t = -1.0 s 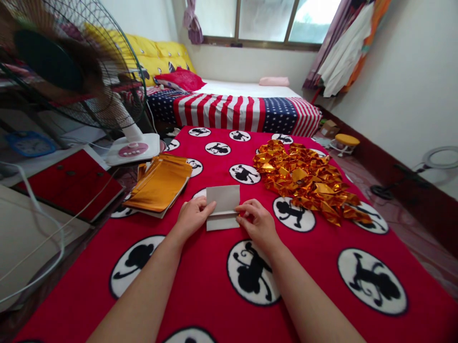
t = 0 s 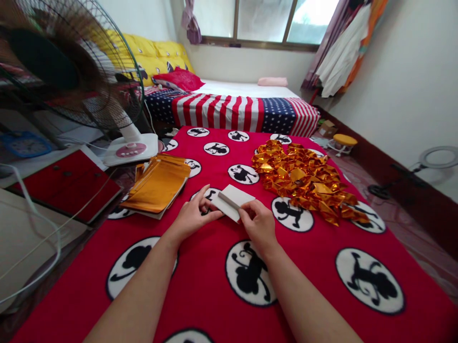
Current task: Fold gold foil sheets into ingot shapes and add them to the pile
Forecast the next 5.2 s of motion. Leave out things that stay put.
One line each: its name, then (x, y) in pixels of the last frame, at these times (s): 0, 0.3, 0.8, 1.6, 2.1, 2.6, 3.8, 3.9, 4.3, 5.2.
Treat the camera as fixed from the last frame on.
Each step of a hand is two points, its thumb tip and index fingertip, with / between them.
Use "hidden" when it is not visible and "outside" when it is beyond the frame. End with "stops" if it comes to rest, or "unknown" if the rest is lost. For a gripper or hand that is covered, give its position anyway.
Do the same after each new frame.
gold foil sheet with grey backing: (232, 202) (236, 196) (227, 222) (230, 211) (237, 208) (239, 205) (234, 200) stops
left hand: (219, 212)/(210, 187) (235, 204)/(232, 198) (227, 212)/(226, 212) (229, 204)/(222, 185) (223, 199)/(219, 184) (225, 207)/(229, 205) (227, 212)/(229, 205) (226, 211)/(229, 206) (229, 217)/(233, 206) (231, 205)/(229, 213)
right hand: (242, 210)/(241, 213) (243, 205)/(245, 211) (251, 205)/(254, 191) (247, 208)/(242, 207) (249, 204)/(248, 201) (249, 203)/(248, 201) (247, 205)/(242, 210) (247, 205)/(243, 211) (248, 205)/(246, 212) (244, 206)/(248, 217)

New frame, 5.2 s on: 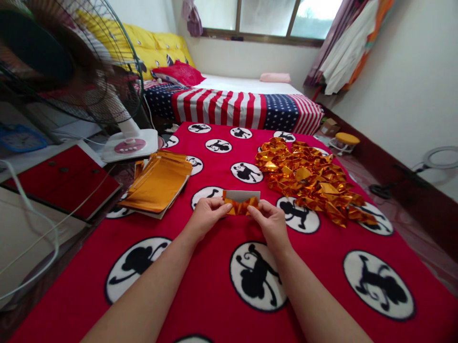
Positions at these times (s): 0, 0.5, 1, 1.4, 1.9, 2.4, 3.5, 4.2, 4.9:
left hand: (236, 206)/(233, 213) (233, 205)/(232, 203) (233, 200)/(232, 201) (232, 201)/(228, 200) (232, 202)/(227, 196) (231, 204)/(225, 189) (229, 204)/(224, 186) (228, 202)/(221, 185) (221, 207)/(227, 193)
right hand: (249, 207)/(253, 218) (251, 206)/(255, 214) (251, 203)/(251, 207) (249, 206)/(256, 214) (248, 206)/(256, 210) (250, 205)/(256, 200) (249, 206)/(253, 201) (247, 208)/(252, 202) (250, 213)/(250, 204)

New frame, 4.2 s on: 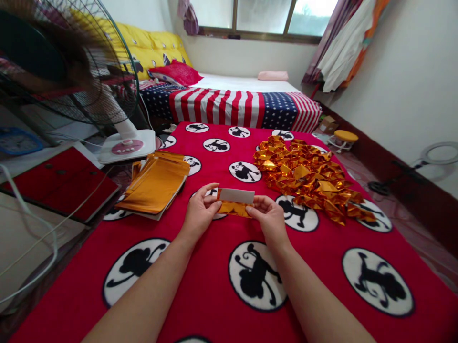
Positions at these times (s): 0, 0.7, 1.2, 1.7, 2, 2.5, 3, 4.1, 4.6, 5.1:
left hand: (226, 202)/(219, 185) (220, 207)/(225, 193) (218, 207)/(225, 201) (223, 209)/(228, 214) (228, 213)/(228, 214) (222, 214)/(229, 213) (227, 211)/(226, 213) (226, 215)/(227, 213) (223, 212)/(228, 213) (230, 211)/(226, 208)
right hand: (245, 207)/(250, 202) (249, 212)/(248, 203) (249, 212)/(244, 211) (242, 213)/(241, 216) (239, 215)/(242, 215) (251, 217)/(241, 214) (247, 215)/(244, 213) (239, 217)/(244, 212) (255, 220)/(244, 213) (254, 215)/(250, 209)

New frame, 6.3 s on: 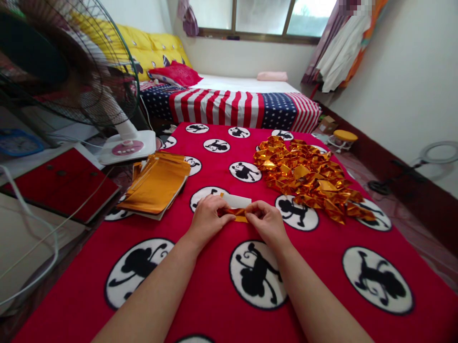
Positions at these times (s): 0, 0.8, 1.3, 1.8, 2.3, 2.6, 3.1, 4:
left hand: (233, 215)/(230, 213) (228, 210)/(225, 195) (228, 209)/(224, 192) (227, 208)/(224, 192) (226, 206)/(224, 204) (227, 206)/(222, 209) stops

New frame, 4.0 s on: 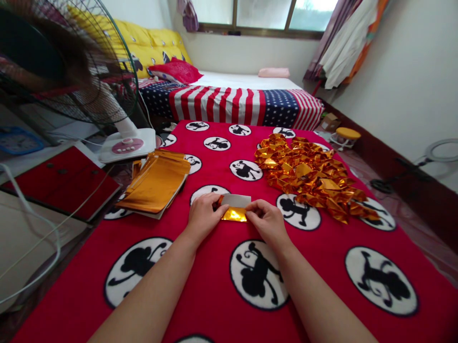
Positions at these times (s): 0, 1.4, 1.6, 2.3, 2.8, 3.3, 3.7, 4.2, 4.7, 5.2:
left hand: (227, 205)/(223, 208) (227, 205)/(222, 208) (227, 205)/(222, 208) (227, 205)/(223, 207) (227, 205)/(223, 207) (227, 205)/(222, 207) (227, 205)/(223, 207) (226, 203)/(224, 205) (230, 201)/(228, 194) (226, 198)/(222, 188)
right hand: (250, 214)/(246, 212) (250, 213)/(246, 212) (250, 213)/(246, 211) (250, 213)/(246, 211) (250, 213)/(246, 211) (249, 213)/(246, 211) (249, 213)/(246, 212) (248, 211)/(249, 202) (249, 205)/(249, 209) (253, 204)/(250, 209)

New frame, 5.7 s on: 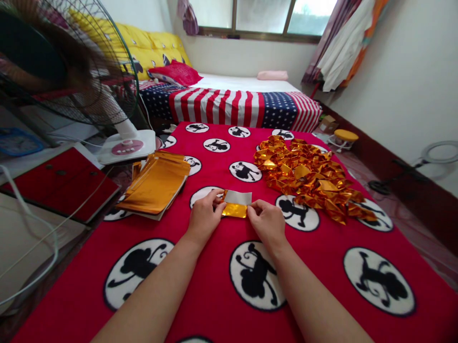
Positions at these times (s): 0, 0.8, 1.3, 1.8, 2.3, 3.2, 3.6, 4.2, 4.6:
gold foil sheet with grey backing: (236, 204) (238, 204) (238, 205) (236, 205) (236, 205) (239, 205) (244, 211) stops
left hand: (224, 203)/(225, 192) (234, 211)/(236, 208) (234, 213)/(235, 207) (230, 215)/(235, 208) (226, 210)/(235, 208) (228, 209)/(236, 206) (231, 215)/(244, 218) (237, 225)/(249, 222) (240, 225)/(247, 227)
right hand: (251, 208)/(249, 212) (243, 211)/(245, 207) (245, 214)/(247, 208) (249, 215)/(246, 210) (248, 217)/(238, 205) (252, 201)/(253, 187) (256, 213)/(254, 203) (256, 222)/(252, 219) (253, 221)/(253, 223)

